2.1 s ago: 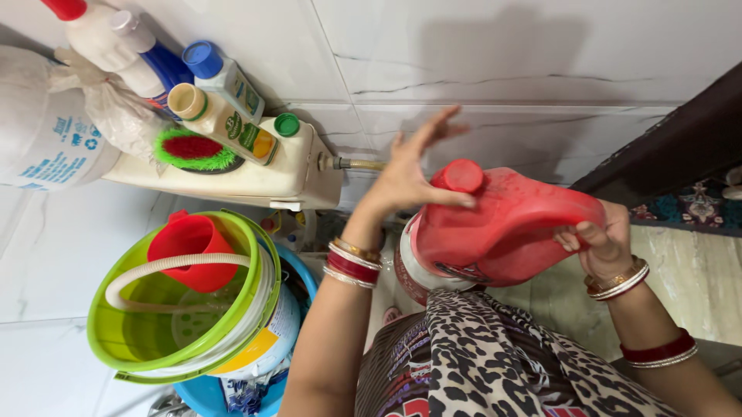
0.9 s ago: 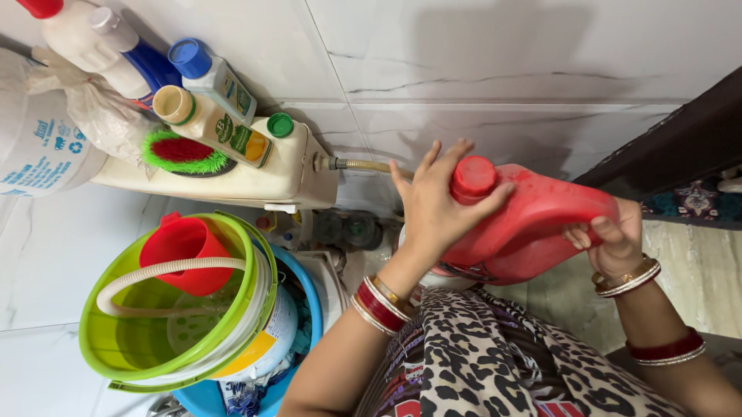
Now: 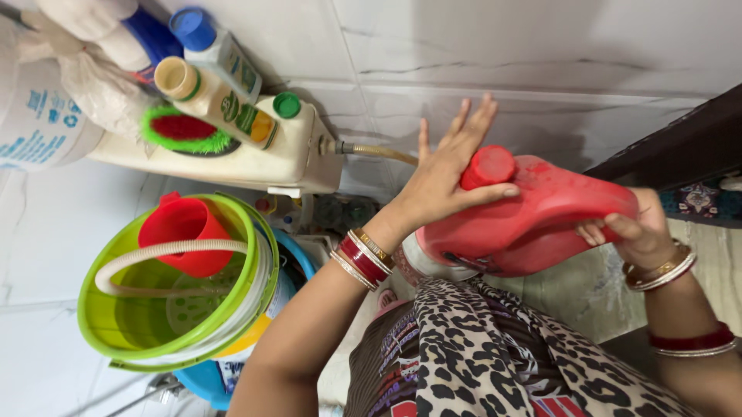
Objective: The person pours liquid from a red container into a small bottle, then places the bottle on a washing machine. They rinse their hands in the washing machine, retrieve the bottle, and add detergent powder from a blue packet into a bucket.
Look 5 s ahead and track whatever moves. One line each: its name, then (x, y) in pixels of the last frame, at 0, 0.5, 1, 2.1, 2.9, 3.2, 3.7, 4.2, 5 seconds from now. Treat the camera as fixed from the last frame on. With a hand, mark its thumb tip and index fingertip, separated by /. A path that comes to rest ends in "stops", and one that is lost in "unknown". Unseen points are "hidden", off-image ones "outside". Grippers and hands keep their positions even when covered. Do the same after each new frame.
large red plastic jug: (527, 218) (461, 232) (324, 321) (317, 226) (333, 211) (333, 205) (222, 252) stops
small juice bottle with green label: (220, 104) (220, 104) (220, 104) (220, 104) (220, 104) (220, 104) (220, 104) (214, 82) (155, 218)
red screw cap: (493, 166) (410, 167) (273, 278) hidden hidden hidden hidden hidden hidden
left hand: (506, 195)/(487, 107) (301, 248)/(332, 227) (281, 314)/(278, 324) (314, 314)/(307, 296) (319, 321)/(320, 307) (303, 315)/(309, 302) (257, 323)/(250, 303) (223, 315)/(218, 294) (184, 234)/(150, 218)
right hand: (610, 217)/(603, 228) (509, 228)/(518, 228) (359, 315)/(369, 297) (322, 230)/(329, 218) (356, 211)/(352, 187) (354, 206)/(358, 181) (273, 163)/(279, 157) (200, 101)/(227, 74) (129, 262)/(143, 206)

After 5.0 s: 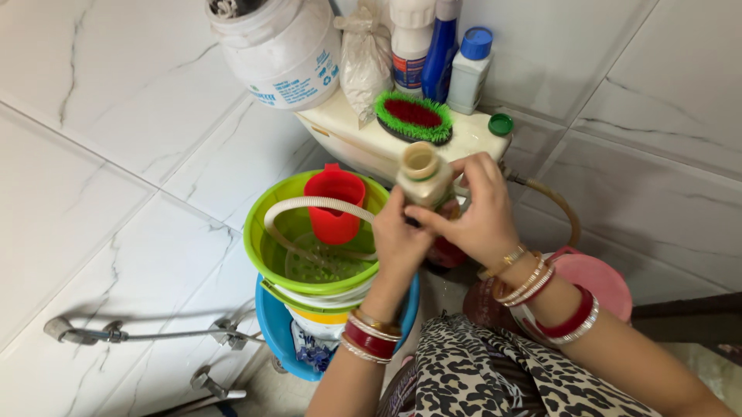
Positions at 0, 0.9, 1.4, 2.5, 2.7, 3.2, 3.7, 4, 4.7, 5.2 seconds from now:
small juice bottle with green label: (427, 185) (393, 234) (407, 241) (406, 244) (406, 241) (403, 241) (410, 239) (410, 239) (398, 231) (402, 241)
green bottle cap: (501, 124) (501, 124) (501, 124) (501, 124) (501, 124) (501, 124) (501, 124) (501, 124) (501, 124) (480, 135)
left hand: (447, 207)/(419, 183) (417, 256)/(401, 218) (423, 257)/(406, 218) (423, 261)/(401, 226) (422, 260)/(400, 227) (422, 259)/(400, 224) (428, 259)/(402, 230) (427, 256)/(400, 233) (418, 245)/(391, 220) (420, 258)/(391, 237)
right hand: (414, 211)/(453, 174) (453, 243)/(414, 224) (465, 237)/(417, 228) (425, 285)/(403, 219) (450, 289)/(421, 236) (474, 233)/(444, 208) (454, 238)/(420, 217) (501, 212)/(424, 198) (472, 214)/(460, 175) (468, 149)/(476, 108)

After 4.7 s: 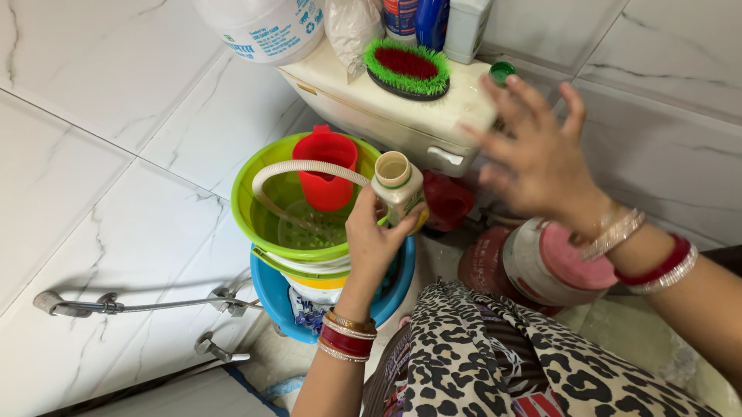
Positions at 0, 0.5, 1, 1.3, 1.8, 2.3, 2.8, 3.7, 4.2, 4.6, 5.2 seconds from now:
small juice bottle with green label: (400, 192) (404, 203) (426, 210) (430, 212) (438, 207) (443, 224) (437, 211) (435, 191) (438, 261) (427, 219) (562, 105)
green bottle cap: (502, 73) (489, 81) (441, 188) (450, 194) (458, 184) hidden hidden hidden hidden (438, 192) (649, 52)
left hand: (422, 207)/(392, 181) (425, 221)/(392, 199) (441, 225)/(415, 198) (439, 233)/(422, 198) (452, 227)/(429, 193) (458, 249)/(443, 199) (459, 215)/(416, 165) (439, 204)/(387, 142) (455, 283)/(465, 210) (450, 231)/(381, 162) (390, 200)/(371, 163)
right hand: (481, 170)/(468, 127) (476, 98)/(486, 49) (458, 194)/(416, 181) (459, 218)/(452, 187) (446, 209)/(414, 145) (453, 227)/(421, 197) (433, 199)/(417, 167) (424, 145)/(425, 143) (455, 260)/(423, 235) (424, 202)/(420, 164) (532, 109)/(515, 75)

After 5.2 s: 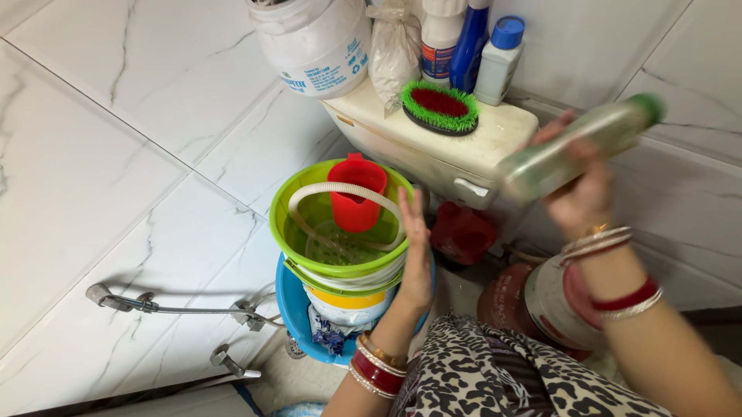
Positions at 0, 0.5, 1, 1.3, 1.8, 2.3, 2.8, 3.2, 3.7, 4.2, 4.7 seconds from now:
small juice bottle with green label: (574, 151) (556, 158) (558, 173) (561, 181) (597, 149) (530, 153) (111, 380) outside outside outside outside
green bottle cap: (647, 110) (617, 98) (599, 109) (588, 119) (662, 92) (373, 219) (75, 350) outside outside outside outside
left hand: (416, 223)/(400, 191) (433, 232)/(410, 200) (436, 226)/(455, 204) (431, 225)/(470, 216) (435, 228)/(479, 222) (415, 255)/(453, 242) (331, 284)/(353, 259) (202, 325)/(239, 308) (99, 405)/(149, 394) outside outside
right hand: (547, 151)/(533, 124) (566, 160)/(548, 125) (547, 174)/(544, 131) (536, 188)/(526, 155) (587, 164)/(550, 150) (539, 128)/(510, 135) (336, 249)/(334, 234) (237, 269)/(230, 260) (125, 406)/(103, 379) outside/(78, 401) outside

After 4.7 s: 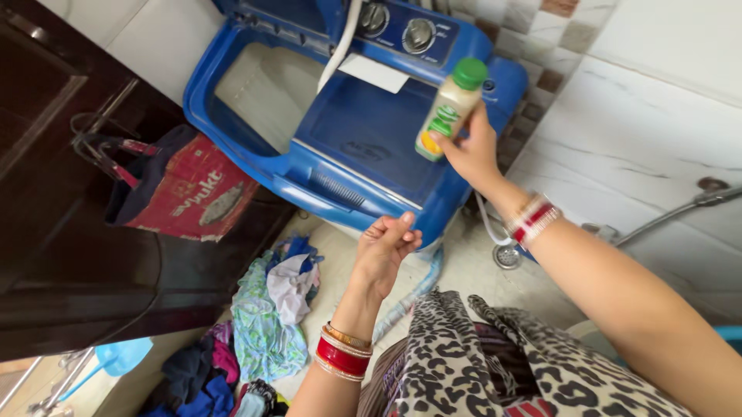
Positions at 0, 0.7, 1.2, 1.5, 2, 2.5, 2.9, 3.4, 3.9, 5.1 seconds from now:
small juice bottle with green label: (448, 114) (281, 38) stops
green bottle cap: (470, 73) (287, 1) (287, 1) (287, 1) (287, 1) (287, 1) (287, 1) (287, 1) (287, 1) hidden
left hand: (406, 212)/(407, 222) (332, 202)/(339, 194) (311, 180)/(325, 174) (317, 182)/(318, 178) (287, 177)/(288, 169) (264, 171)/(264, 168) (281, 160)/(288, 151) (367, 173)/(373, 166) (420, 173)/(422, 180) (422, 193)/(434, 184)
right hand: (433, 130)/(459, 95) (369, 113)/(388, 72) (382, 132)/(366, 149) (357, 128)/(335, 154) (346, 161)/(334, 165) (333, 138)/(323, 163) (345, 136)/(332, 154) (362, 162)/(347, 175) (392, 192)/(383, 194) (437, 187)/(427, 174)

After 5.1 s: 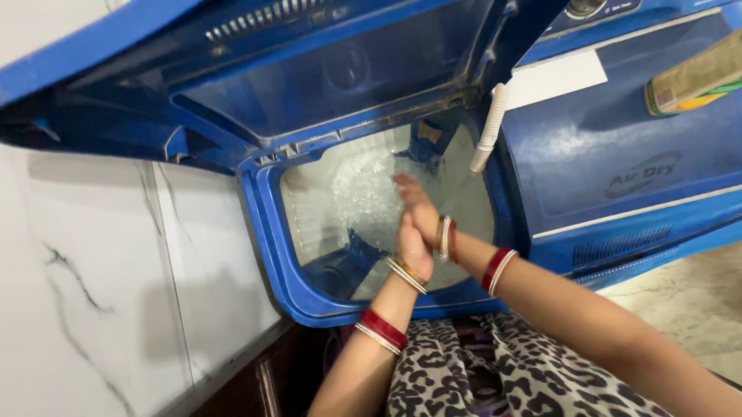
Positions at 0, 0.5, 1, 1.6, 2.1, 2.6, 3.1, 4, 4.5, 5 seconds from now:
left hand: (398, 211)/(409, 196) (388, 227)/(414, 205) (398, 225)/(413, 208) (392, 230)/(401, 216) (364, 207)/(391, 202) (424, 187)/(435, 187) (423, 171)/(438, 178) (423, 174)/(425, 183) (414, 177)/(416, 182) (406, 179)/(413, 184)
right hand: (415, 203)/(401, 188) (393, 284)/(377, 259) (403, 244)/(401, 213) (404, 242)/(389, 232) (431, 204)/(427, 202) (432, 178)/(431, 185) (423, 170)/(418, 178) (423, 172)/(416, 176) (414, 174)/(406, 179) (426, 163)/(417, 180)

